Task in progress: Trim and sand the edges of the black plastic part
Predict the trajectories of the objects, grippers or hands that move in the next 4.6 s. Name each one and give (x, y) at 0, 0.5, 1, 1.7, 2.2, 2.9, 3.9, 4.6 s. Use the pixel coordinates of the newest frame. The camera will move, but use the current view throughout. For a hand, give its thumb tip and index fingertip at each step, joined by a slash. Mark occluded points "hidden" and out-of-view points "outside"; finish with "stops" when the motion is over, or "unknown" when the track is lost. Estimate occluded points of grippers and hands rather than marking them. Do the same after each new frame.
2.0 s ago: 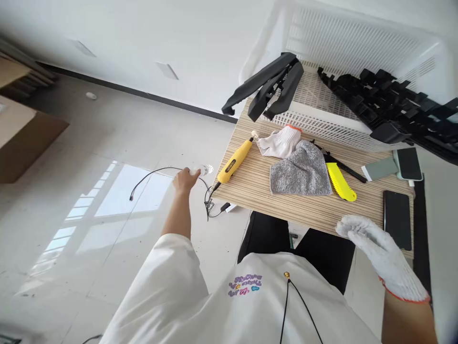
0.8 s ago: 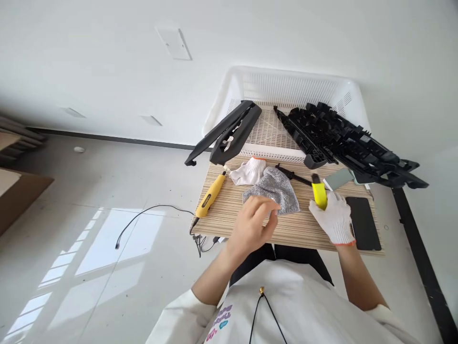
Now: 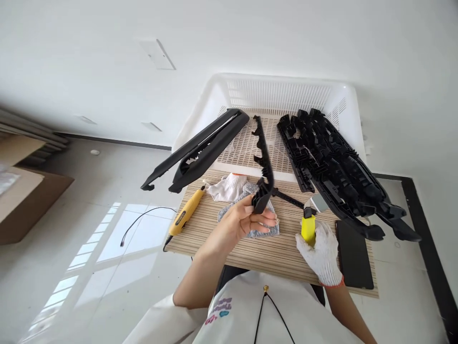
long black plastic part: (265, 161) (263, 160) (197, 147) (250, 150) (254, 150) (253, 150) (248, 154) (251, 160)
yellow utility knife: (308, 227) (312, 222) (308, 229) (284, 241) (285, 243) (278, 220) stops
grey-green and white sanding block: (319, 203) (319, 203) (319, 203) (319, 203) (319, 203) hidden (270, 242) (262, 243)
left hand: (258, 209)/(262, 207) (276, 173)/(286, 181) (251, 251)/(242, 230) (256, 244)/(248, 237) (254, 246)/(250, 235) (247, 253)/(245, 216) (247, 240)/(251, 210) (260, 258)/(254, 213)
right hand: (299, 232)/(306, 225) (301, 230)/(306, 219) (305, 242)/(300, 218) (289, 244)/(285, 234) (293, 242)/(291, 231) (315, 214)/(301, 205) (276, 245)/(271, 228) (258, 254)/(257, 234)

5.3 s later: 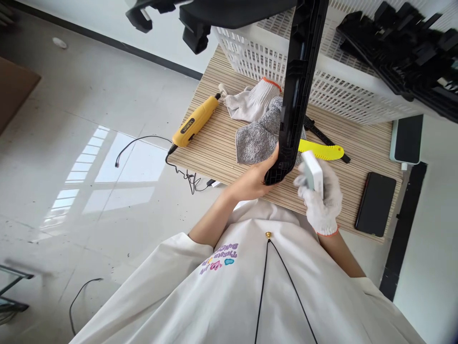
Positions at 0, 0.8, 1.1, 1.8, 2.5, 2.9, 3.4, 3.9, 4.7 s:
long black plastic part: (302, 62) (308, 64) (310, 64) (301, 72) (303, 82) (304, 85) (305, 86) (309, 85) (309, 87)
grey-green and white sanding block: (312, 174) (288, 180) (320, 162) (309, 183) (294, 176) (288, 180) (296, 173) (287, 182) (302, 175)
left hand: (284, 183)/(286, 143) (283, 190)/(288, 151) (286, 193)/(289, 150) (280, 158)/(270, 177) (277, 159)/(281, 163) (278, 159)/(283, 164) (279, 161)/(284, 167) (278, 161)/(280, 167) (278, 163)/(284, 161)
right hand: (295, 185)/(296, 166) (293, 176)/(298, 179) (324, 165)/(322, 170) (308, 200)/(311, 176) (290, 192)/(293, 177) (288, 192)/(291, 179) (288, 194)/(289, 194) (287, 197)/(291, 190) (302, 174)/(305, 171)

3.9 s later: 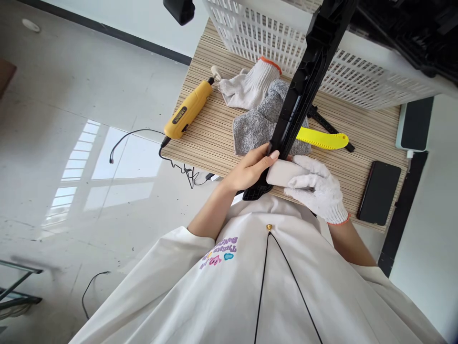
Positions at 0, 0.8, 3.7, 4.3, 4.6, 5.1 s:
long black plastic part: (315, 62) (314, 65) (321, 96) (314, 96) (314, 96) (301, 93)
grey-green and white sanding block: (289, 174) (304, 166) (279, 173) (278, 165) (278, 164) (345, 137)
grey cloth: (260, 126) (260, 126) (260, 126) (241, 141) (264, 116) (250, 125)
left hand: (279, 152)/(281, 158) (279, 154)/(285, 152) (277, 148)/(288, 155) (238, 191)/(236, 163) (267, 169)/(271, 136) (305, 130)/(303, 113)
right hand: (289, 189)/(293, 182) (305, 165)/(307, 162) (291, 176)/(286, 174) (287, 173)/(285, 173) (287, 173)/(283, 168) (336, 155)/(329, 156)

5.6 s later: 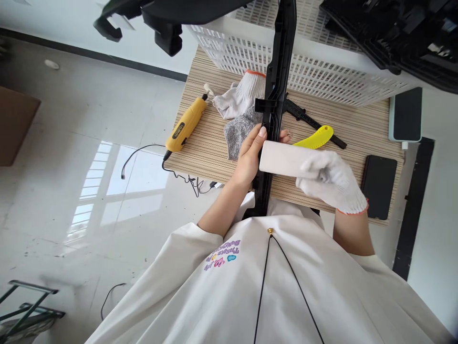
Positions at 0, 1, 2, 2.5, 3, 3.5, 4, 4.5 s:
long black plastic part: (276, 100) (277, 105) (279, 106) (276, 115) (269, 137) (257, 134) (252, 146) (250, 153)
grey-green and white sanding block: (318, 142) (295, 151) (295, 150) (314, 105) (297, 79) (286, 81) (260, 86) (266, 86)
left hand: (263, 126)/(271, 129) (264, 137)/(272, 141) (265, 137)/(270, 145) (274, 136)/(268, 146) (267, 135)/(267, 144) (255, 131)/(260, 141) (253, 133)/(255, 142) (250, 137)/(253, 147)

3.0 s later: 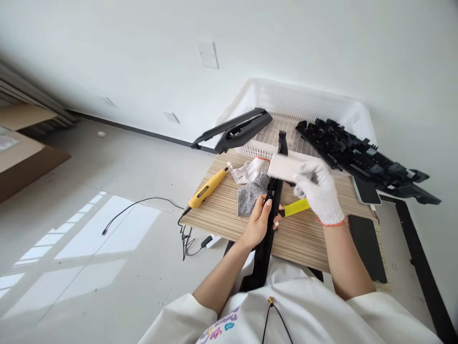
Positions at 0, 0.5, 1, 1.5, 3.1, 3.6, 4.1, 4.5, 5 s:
long black plastic part: (273, 201) (265, 198) (259, 206) (258, 211) (258, 207) (260, 205) stops
grey-green and white sanding block: (289, 169) (283, 169) (268, 171) (271, 171) (262, 178) (267, 177) (273, 172) (276, 184) (275, 171)
left hand: (272, 200)/(271, 204) (264, 196)/(266, 202) (261, 197)/(261, 203) (259, 199)/(259, 206) (259, 202)/(259, 207) (262, 202)/(260, 209) (261, 201)/(264, 206) stops
right hand: (294, 177)/(301, 171) (288, 178)/(289, 167) (280, 168)/(281, 174) (279, 169)/(277, 176) (276, 172)/(279, 183) (282, 173)/(286, 183) (283, 172)/(287, 179) (289, 182)/(289, 177) (281, 179)/(288, 177)

